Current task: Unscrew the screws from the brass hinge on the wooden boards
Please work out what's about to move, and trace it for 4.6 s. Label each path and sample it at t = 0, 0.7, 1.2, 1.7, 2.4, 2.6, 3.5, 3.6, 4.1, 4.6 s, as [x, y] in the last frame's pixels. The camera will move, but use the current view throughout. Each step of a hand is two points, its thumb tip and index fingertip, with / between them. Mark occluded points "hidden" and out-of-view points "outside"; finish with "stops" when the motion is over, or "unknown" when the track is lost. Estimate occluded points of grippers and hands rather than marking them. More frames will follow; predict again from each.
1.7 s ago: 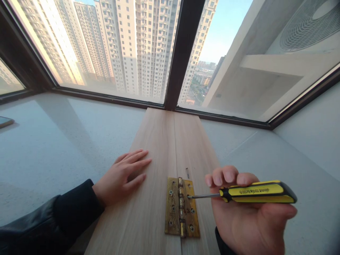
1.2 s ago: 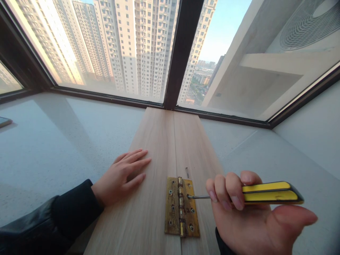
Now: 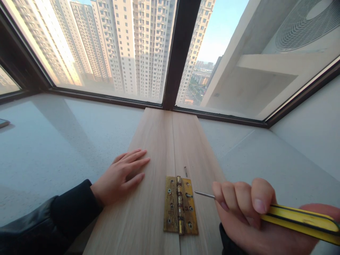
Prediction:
yellow and black screwdriver: [276, 214] [197, 191] [188, 162] [244, 173] [248, 207] [250, 211] outside hidden [236, 229] [226, 200]
right hand: outside/[261, 215] [193, 195]/[197, 202] [181, 166]/[189, 169] [253, 160]/[242, 152] [301, 192]/[248, 207] [286, 191]/[244, 225] unknown

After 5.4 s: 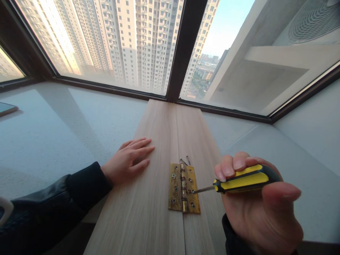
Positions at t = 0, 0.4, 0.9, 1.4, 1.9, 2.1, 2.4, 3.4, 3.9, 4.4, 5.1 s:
yellow and black screwdriver: [242, 181] [252, 197] [239, 184] [243, 187] [255, 195] [244, 188] [261, 201] [254, 198] [242, 189] [246, 188] [253, 188]

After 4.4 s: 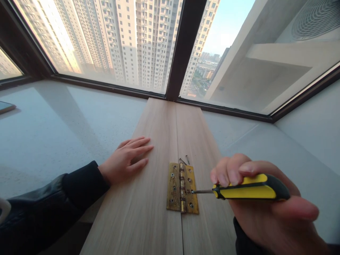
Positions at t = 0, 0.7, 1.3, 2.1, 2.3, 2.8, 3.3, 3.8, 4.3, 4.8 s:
yellow and black screwdriver: [245, 190] [253, 191] [252, 191] [256, 190] [252, 184] [258, 183] [251, 177] [251, 182] [270, 175] [210, 199]
small metal screw: [191, 192] [192, 192] [191, 194] [191, 195] [192, 195] [193, 194] [193, 192] [194, 195] [199, 199] [199, 193]
right hand: [306, 197]/[243, 176] [322, 161]/[250, 180] unknown

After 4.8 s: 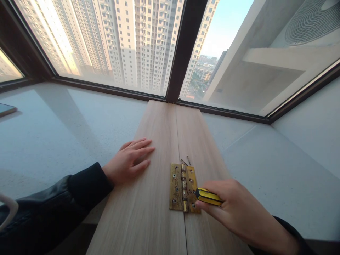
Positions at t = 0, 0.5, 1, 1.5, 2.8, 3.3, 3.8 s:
yellow and black screwdriver: [211, 198] [194, 150] [238, 155] [256, 186] hidden [259, 237] [255, 243]
right hand: [197, 200]/[212, 208] [184, 153]/[195, 158] [235, 139]/[224, 142] [298, 163]/[255, 192] unknown

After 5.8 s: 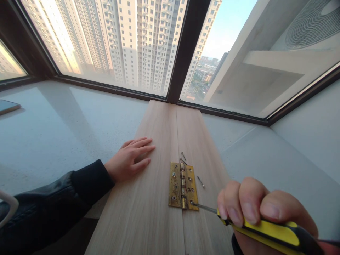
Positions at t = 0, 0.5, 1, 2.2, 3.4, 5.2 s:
yellow and black screwdriver: [260, 231] hidden hidden [245, 233] [263, 234] [275, 229]

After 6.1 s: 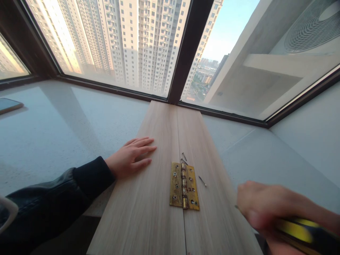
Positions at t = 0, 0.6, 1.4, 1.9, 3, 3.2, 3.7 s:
yellow and black screwdriver: [290, 229] [203, 208] [210, 208] [214, 211] [214, 173] [208, 156] [211, 140]
small metal screw: [202, 181] [202, 181] [202, 181] [202, 181] [204, 173] [196, 162] [183, 157]
small metal screw: [194, 203] [193, 202] [192, 203] [194, 201] [184, 158] stops
right hand: [252, 238]/[246, 227] [204, 210]/[199, 212] [198, 204]/[204, 215] [211, 210]/[196, 208] [208, 175]/[212, 182] [198, 158]/[202, 164] [197, 140]/[200, 142]

